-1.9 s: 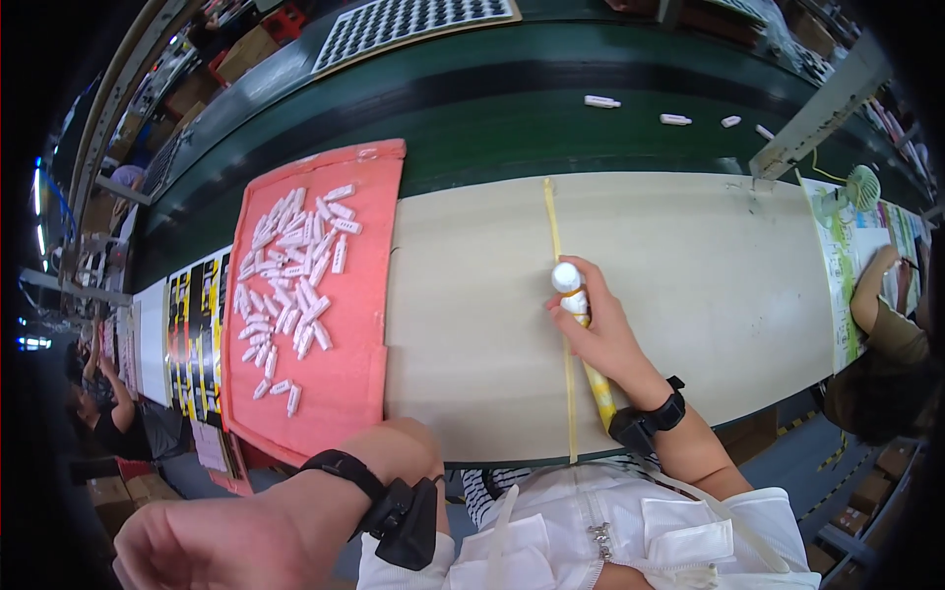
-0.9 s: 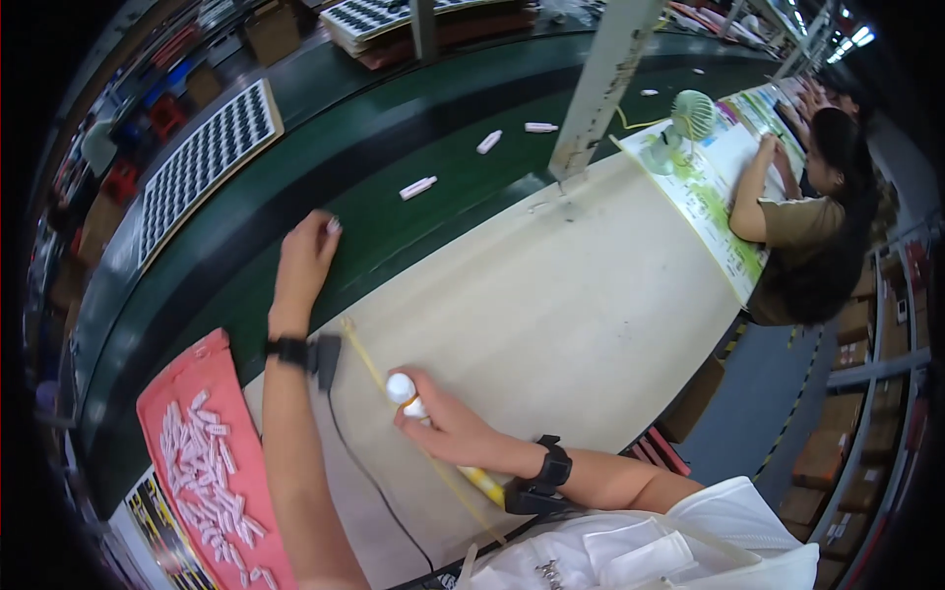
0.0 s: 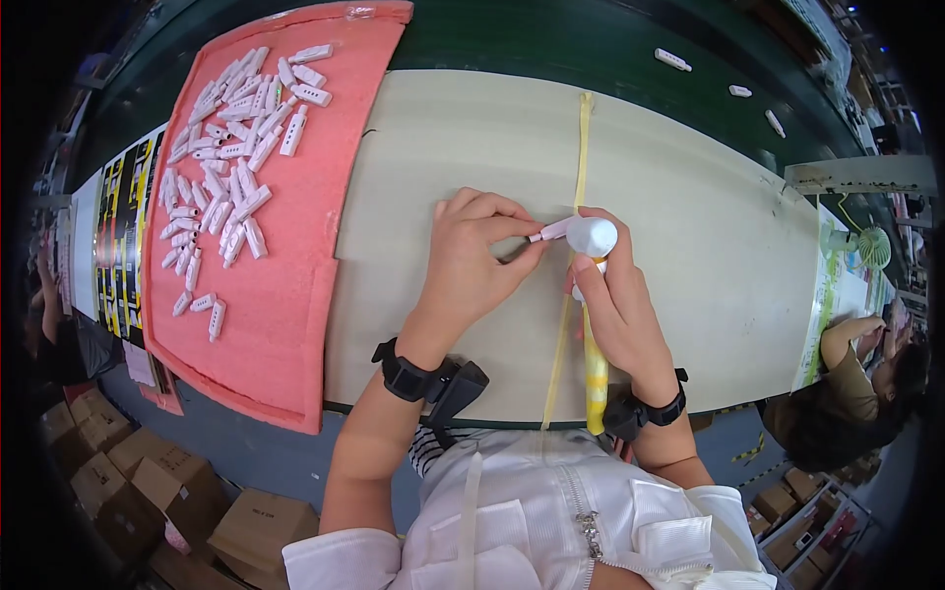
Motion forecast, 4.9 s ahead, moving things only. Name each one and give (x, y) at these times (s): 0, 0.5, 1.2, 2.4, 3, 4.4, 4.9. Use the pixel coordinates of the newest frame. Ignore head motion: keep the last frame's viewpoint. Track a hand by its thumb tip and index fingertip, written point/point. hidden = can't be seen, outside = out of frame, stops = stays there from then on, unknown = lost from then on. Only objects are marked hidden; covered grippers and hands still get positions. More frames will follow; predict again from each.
yellow-handled mallet with white cloth-wrapped head: (594, 313) (587, 305) (613, 292) (597, 284) (607, 302) (609, 289) (608, 291)
small pink plastic casing: (555, 230) (543, 229) (597, 233) hidden hidden hidden hidden
small pink plastic casing: (672, 59) (672, 59) (672, 59) (587, 17) (565, 219) (594, 230) (591, 231)
left hand: (534, 245)/(535, 233) (540, 247)/(542, 236) (570, 251)/(577, 232) (581, 19)/(576, 2) (538, 238)/(541, 218) (566, 248)/(575, 230) (560, 244)/(571, 226)
right hand: (582, 257)/(584, 217) (577, 242)/(587, 200) (590, 238)/(637, 185) (576, 236)/(616, 181) (601, 243)/(599, 199) (587, 239)/(621, 189) (587, 240)/(620, 190)

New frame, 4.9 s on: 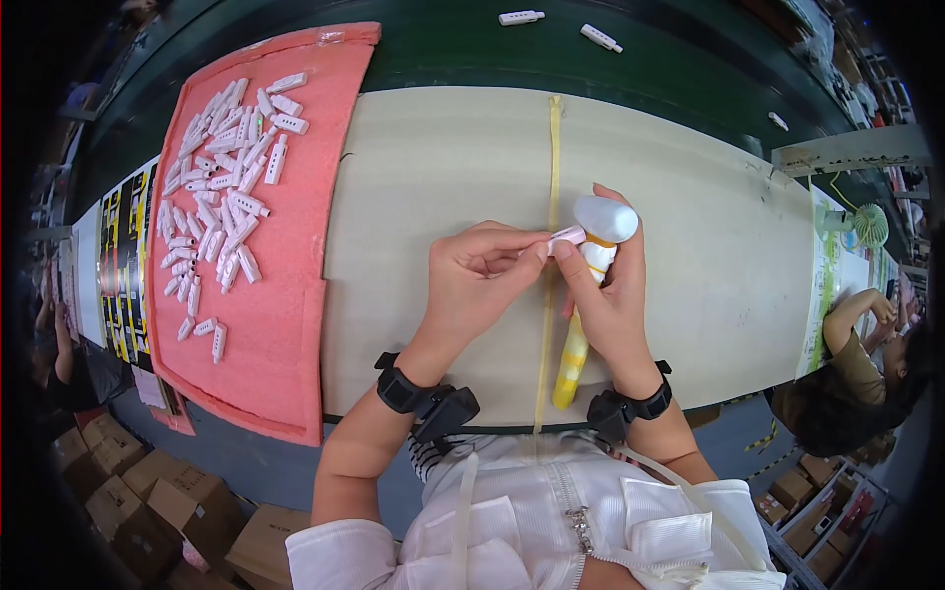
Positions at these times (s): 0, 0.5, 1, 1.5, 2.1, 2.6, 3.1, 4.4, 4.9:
yellow-handled mallet with white cloth-wrapped head: (588, 295) (600, 300) (562, 312) (590, 293) (585, 292) (574, 290) (572, 289) (570, 317) (564, 316)
small pink plastic casing: (565, 237) (537, 228) (522, 244) (541, 244) (480, 182) hidden hidden hidden hidden
small pink plastic casing: (520, 18) (520, 18) (520, 18) (520, 18) (520, 18) (395, 15) hidden (525, 238) (522, 240)
small pink plastic casing: (601, 38) (601, 38) (601, 38) (601, 38) (601, 38) (601, 38) (485, 2) (538, 130) (538, 130)
left hand: (538, 252)/(548, 233) (516, 245)/(516, 230) (522, 251)/(519, 241) (538, 248)/(540, 240) (455, 207)/(458, 185) (397, 15)/outside (457, 26)/(462, 14) (520, 252)/(521, 228) (522, 251)/(520, 239)
right hand: (562, 247)/(595, 193) (581, 242)/(596, 196) (547, 253)/(551, 201) (570, 234)/(595, 185) (555, 245)/(588, 191) (546, 244)/(572, 193) (543, 245)/(571, 191) (551, 266)/(547, 216) (542, 259)/(550, 210)

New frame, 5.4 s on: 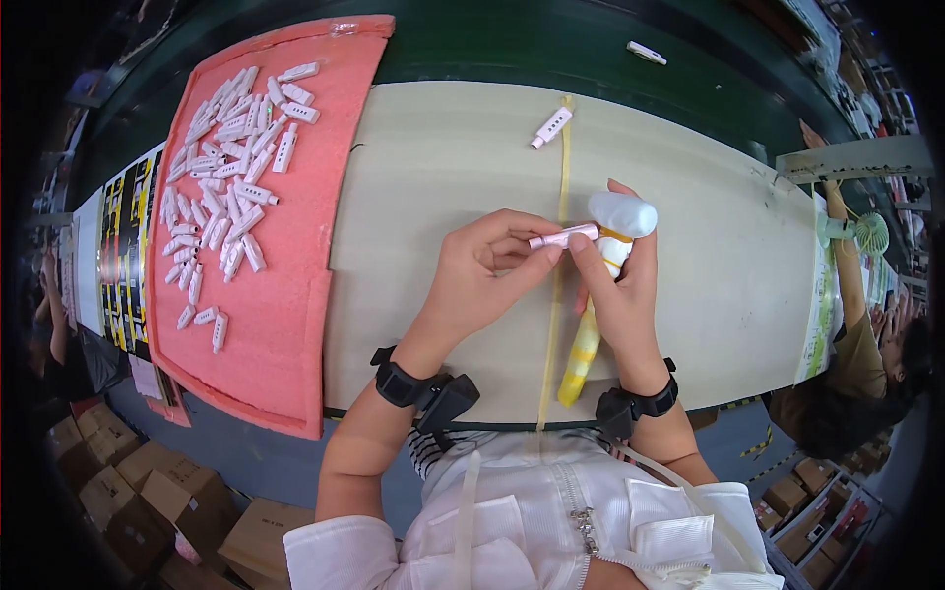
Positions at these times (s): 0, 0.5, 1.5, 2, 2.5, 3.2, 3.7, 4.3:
small pink plastic casing: (552, 127) (552, 127) (542, 191) (543, 230) (554, 228) (565, 240) hidden hidden
small pink plastic casing: (645, 53) (645, 53) (645, 53) (645, 53) (645, 53) (645, 53) (645, 53) (550, 110)
left hand: (553, 250)/(558, 239) (547, 248)/(553, 226) (531, 211)/(526, 188) (527, 248)/(529, 229) (538, 250)/(542, 222) (547, 251)/(555, 229) (423, 102)/(411, 71) (507, 125)/(507, 102)
right hand: (578, 235)/(609, 188) (573, 237)/(603, 191) (576, 243)/(590, 195) (573, 252)/(571, 205) (594, 226)/(615, 184) (575, 237)/(610, 187) (557, 244)/(586, 194) (559, 242)/(584, 193)

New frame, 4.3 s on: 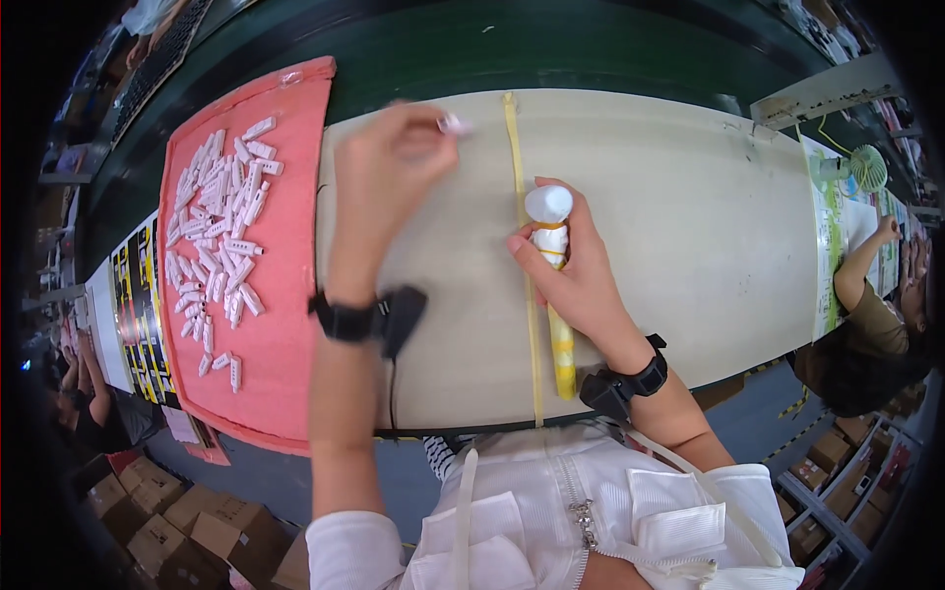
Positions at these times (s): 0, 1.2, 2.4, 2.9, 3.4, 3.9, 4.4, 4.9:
yellow-handled mallet with white cloth-wrapped head: (557, 288) (549, 307) (565, 287) (563, 288) (563, 288) (552, 284) (530, 294) (527, 296)
small pink plastic casing: (453, 125) (498, 243) (510, 252) (247, 225) hidden hidden hidden hidden
left hand: (445, 140)/(441, 118) (492, 258)/(491, 238) (506, 253)/(507, 243) (253, 235)/(262, 212) (320, 213)/(332, 188) (360, 203)/(381, 186) (366, 204)/(390, 190) (381, 207)/(405, 194)
right hand: (519, 242)/(537, 187) (517, 256)/(520, 207) (519, 247)/(554, 182) (526, 241)/(554, 180) (530, 244)/(549, 186) (526, 246)/(554, 179) (516, 259)/(543, 184) (515, 259)/(541, 184)

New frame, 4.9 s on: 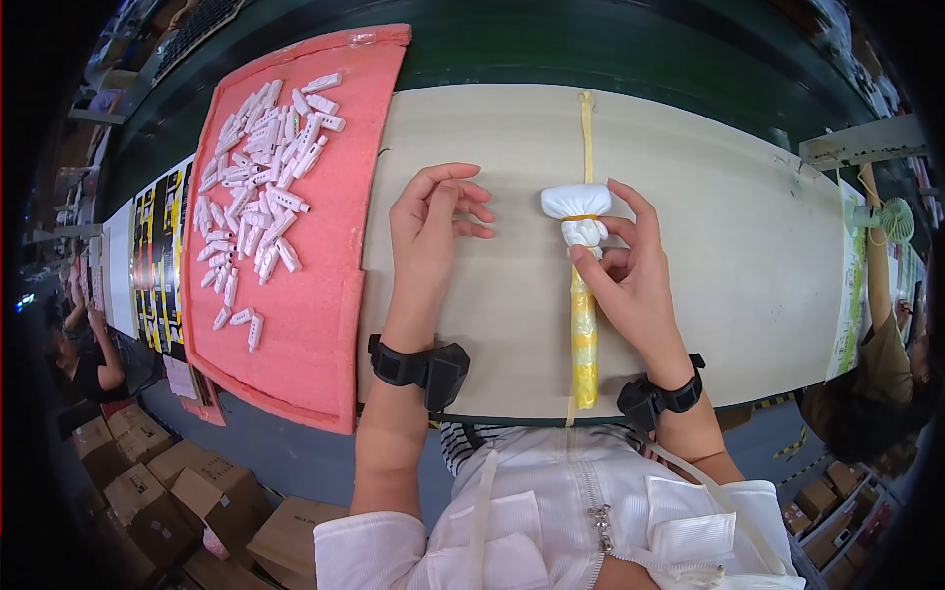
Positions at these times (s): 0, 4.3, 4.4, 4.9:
left hand: (448, 180)/(474, 172) (471, 188)/(495, 183) (497, 198)/(518, 194) (508, 205)/(523, 197)

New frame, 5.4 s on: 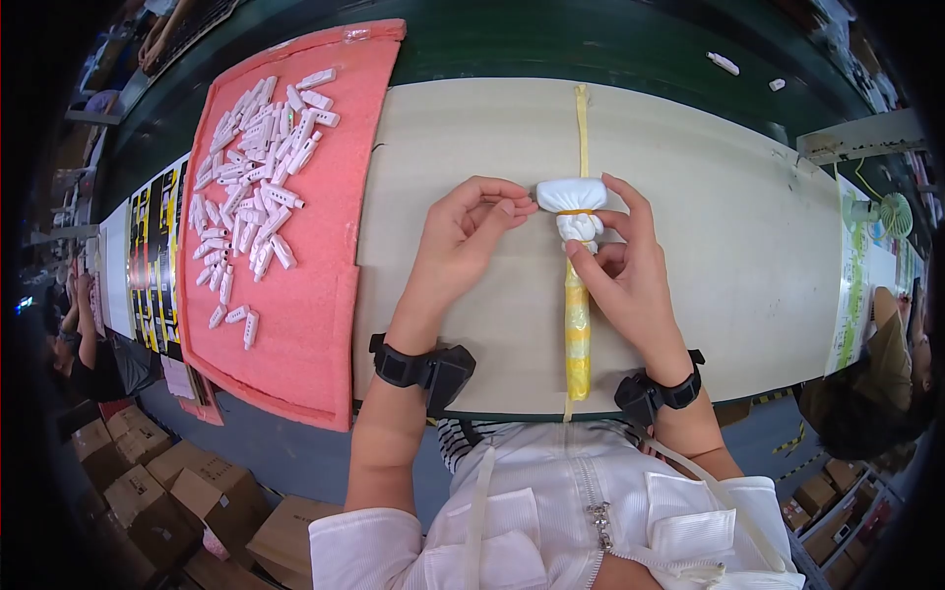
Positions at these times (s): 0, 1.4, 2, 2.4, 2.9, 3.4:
yellow-handled mallet with white cloth-wrapped head: (577, 285) hidden (577, 282) (592, 281) (597, 272) (632, 284)
small pink plastic casing: (723, 63) (723, 63) (723, 63) (723, 63) (618, 27) (578, 189)
left hand: (505, 198)/(519, 190) (506, 198)/(519, 190) (510, 201)/(523, 192) (535, 123)/(540, 116) (602, 31)/(602, 16) (570, 207)/(561, 188)

